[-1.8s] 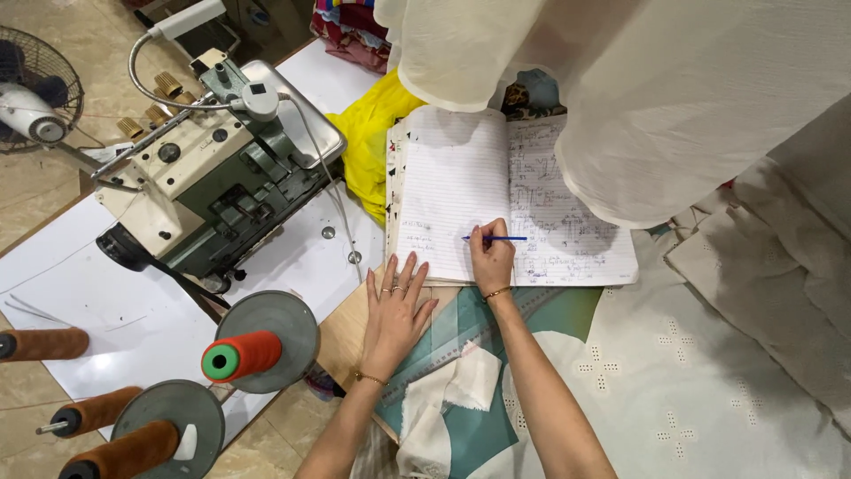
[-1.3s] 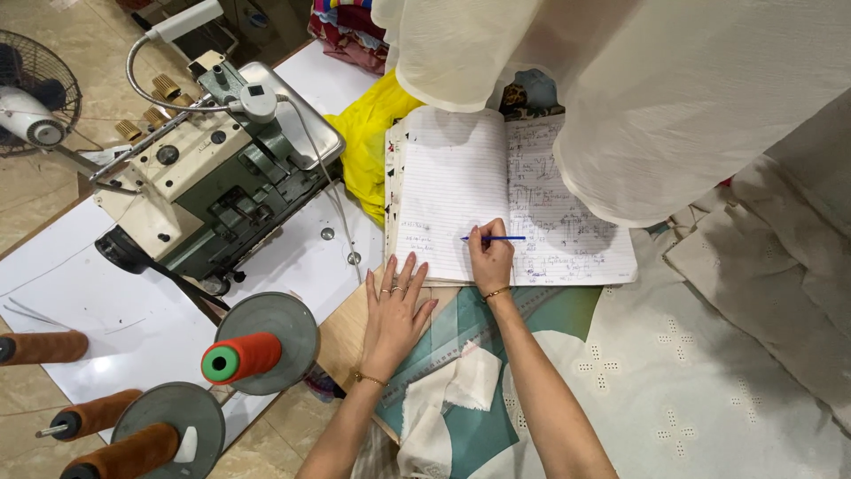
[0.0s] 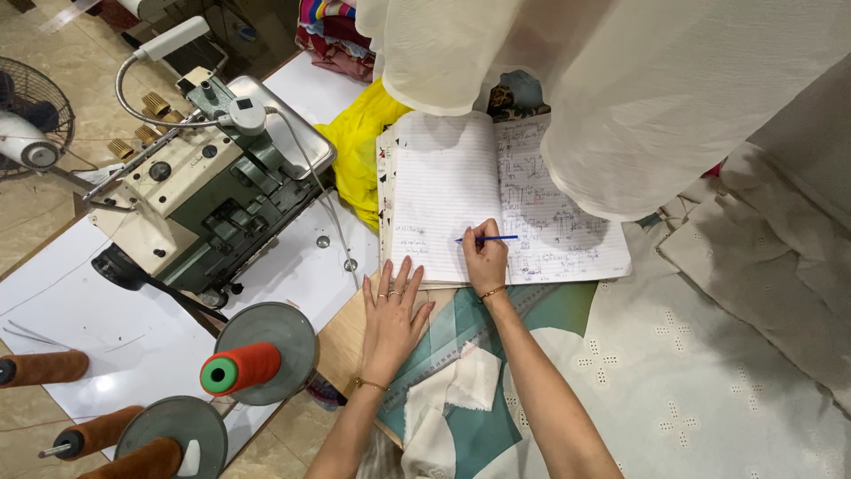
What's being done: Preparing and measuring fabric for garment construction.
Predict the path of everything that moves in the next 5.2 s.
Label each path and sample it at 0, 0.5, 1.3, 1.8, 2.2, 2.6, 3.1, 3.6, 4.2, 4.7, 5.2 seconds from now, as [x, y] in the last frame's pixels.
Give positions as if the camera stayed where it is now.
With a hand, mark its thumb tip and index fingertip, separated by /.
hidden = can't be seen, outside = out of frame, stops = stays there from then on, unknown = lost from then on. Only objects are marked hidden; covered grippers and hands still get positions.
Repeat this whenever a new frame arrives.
blue ballpoint pen: [487, 238] [488, 238] [487, 238] [489, 236] [489, 236] [488, 236] [493, 236] [512, 249] [556, 426] [537, 423] [531, 425]
left hand: [431, 304]/[419, 267] [432, 303]/[420, 267] [432, 303]/[420, 266] [434, 303]/[423, 266] [433, 301]/[421, 265] [434, 301]/[422, 265] [434, 302]/[422, 266] [431, 301]/[421, 266] [431, 300]/[424, 262] [428, 300]/[418, 264] [448, 366]/[443, 332]
right hand: [468, 228]/[477, 240] [469, 228]/[476, 239] [468, 228]/[477, 238] [469, 226]/[477, 238] [469, 225]/[478, 237] [469, 226]/[477, 237] [473, 225]/[480, 237] [498, 239]/[502, 246] [540, 411]/[547, 394] [518, 411]/[525, 395] [515, 410]/[524, 394]

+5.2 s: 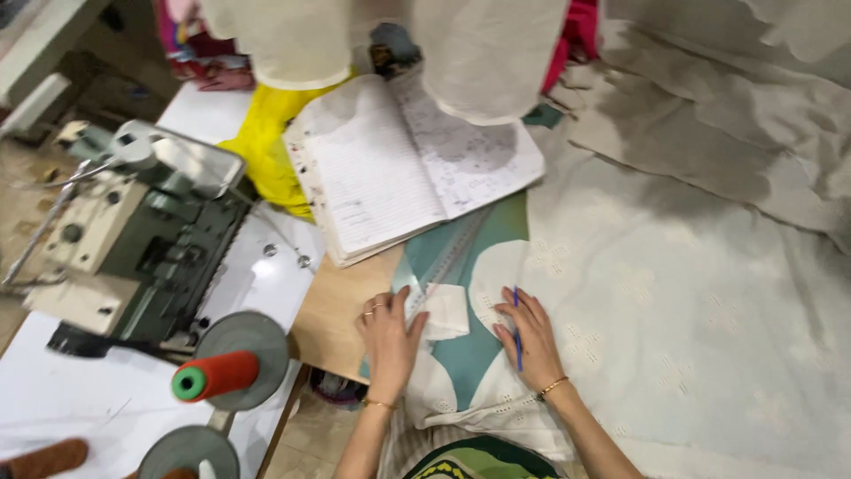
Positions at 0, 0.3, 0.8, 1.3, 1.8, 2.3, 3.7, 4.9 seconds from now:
blue ballpoint pen: [517, 330] [529, 339] [642, 407] outside outside outside outside [284, 408]
white eyelet fabric: [685, 299] [685, 299] [685, 299] [685, 299] [839, 370] [809, 367] [757, 269] [693, 244]
left hand: [426, 315]/[408, 288] [429, 307]/[416, 280] [561, 442]/[572, 399] [568, 459]/[581, 438] [569, 472]/[581, 446] [537, 467]/[539, 438] [613, 256]/[609, 240] [282, 431]/[275, 431]
right hand: [499, 325]/[500, 308] [513, 334]/[508, 317] [609, 396]/[614, 378] outside outside outside [839, 306]/outside [541, 405]/[531, 364]

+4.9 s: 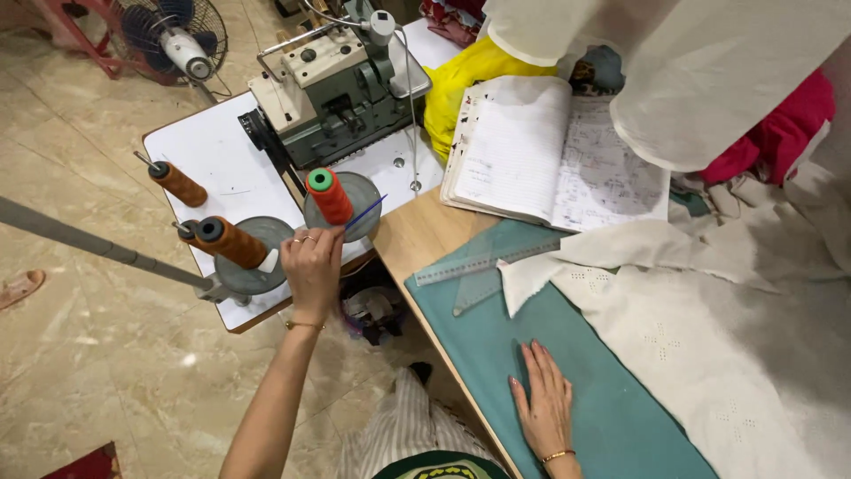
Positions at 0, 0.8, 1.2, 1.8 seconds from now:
blue ballpoint pen: [359, 217] [348, 206] [340, 205] [340, 205]
left hand: [341, 236]/[337, 232] [332, 229]/[325, 224] [387, 257]/[381, 249] [521, 325]/[525, 314]
right hand: [513, 380]/[528, 346] [503, 371]/[518, 340] [504, 360]/[520, 335] [577, 430]/[612, 422]

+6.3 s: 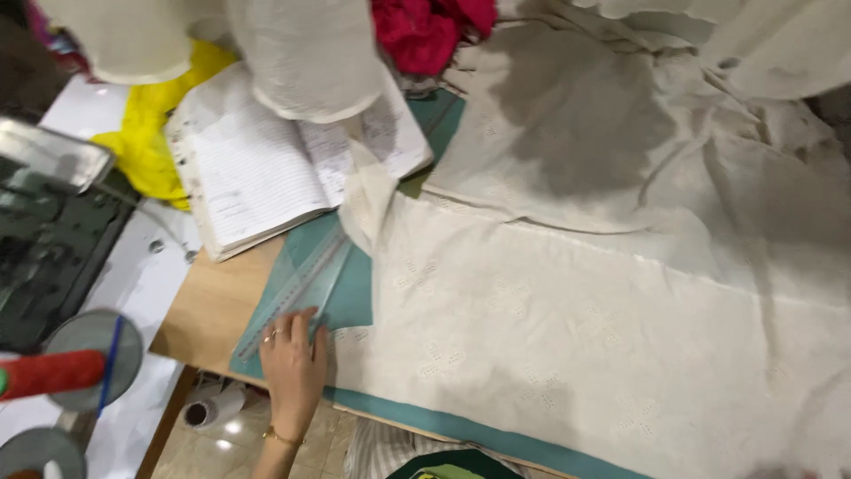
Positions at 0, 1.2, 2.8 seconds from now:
white eyelet fabric: [598, 293] [569, 303] [543, 224]
left hand: [327, 328]/[317, 312] [418, 106]/[411, 101] [398, 8]/[390, 4]
right hand: [780, 415]/[806, 408] [837, 255]/[839, 249] unknown

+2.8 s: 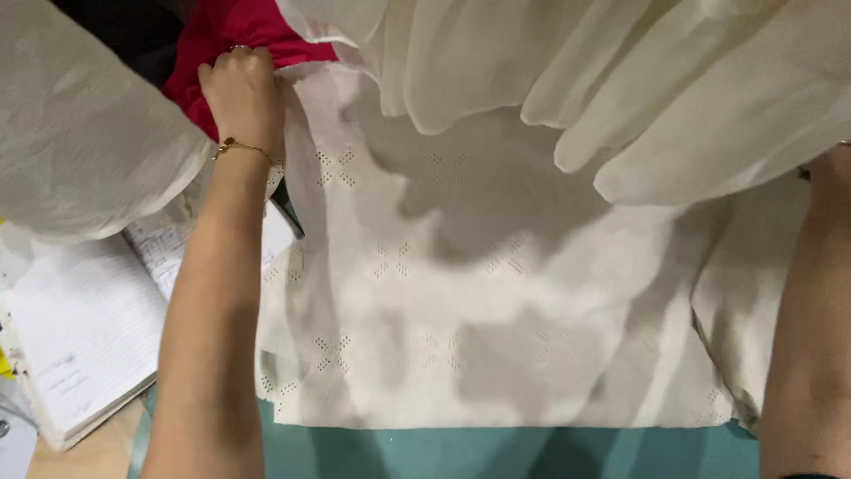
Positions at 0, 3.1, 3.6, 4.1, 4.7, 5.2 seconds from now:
white eyelet fabric: [492, 266] [522, 240] [566, 276] [559, 302] [521, 302] [522, 302]
left hand: [274, 79]/[263, 78] [233, 361]/[253, 329] [327, 406]/[319, 438] [286, 467]/[263, 476] [389, 172]/[370, 159] [374, 105]/[366, 107]

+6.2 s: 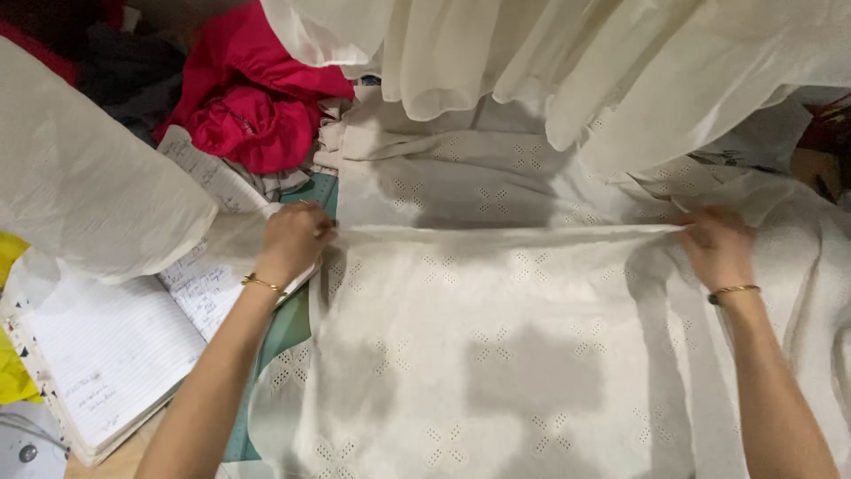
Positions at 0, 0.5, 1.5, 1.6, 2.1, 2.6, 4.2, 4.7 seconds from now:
white eyelet fabric: [512, 313] [514, 286] [534, 291] [534, 291] [531, 286] [523, 293] [527, 124] [506, 159]
left hand: [332, 236]/[326, 230] [340, 152]/[336, 134] outside/[293, 464] [287, 464]/[308, 450] [284, 447]/[300, 442] [274, 464]/[285, 465] outside/[125, 13] [92, 239]/[120, 166]
right hand: [678, 228]/[677, 221] [671, 159]/[677, 158] [734, 441]/[758, 443] [733, 436]/[754, 438] [746, 420]/[752, 421] [778, 470]/[779, 471] unknown

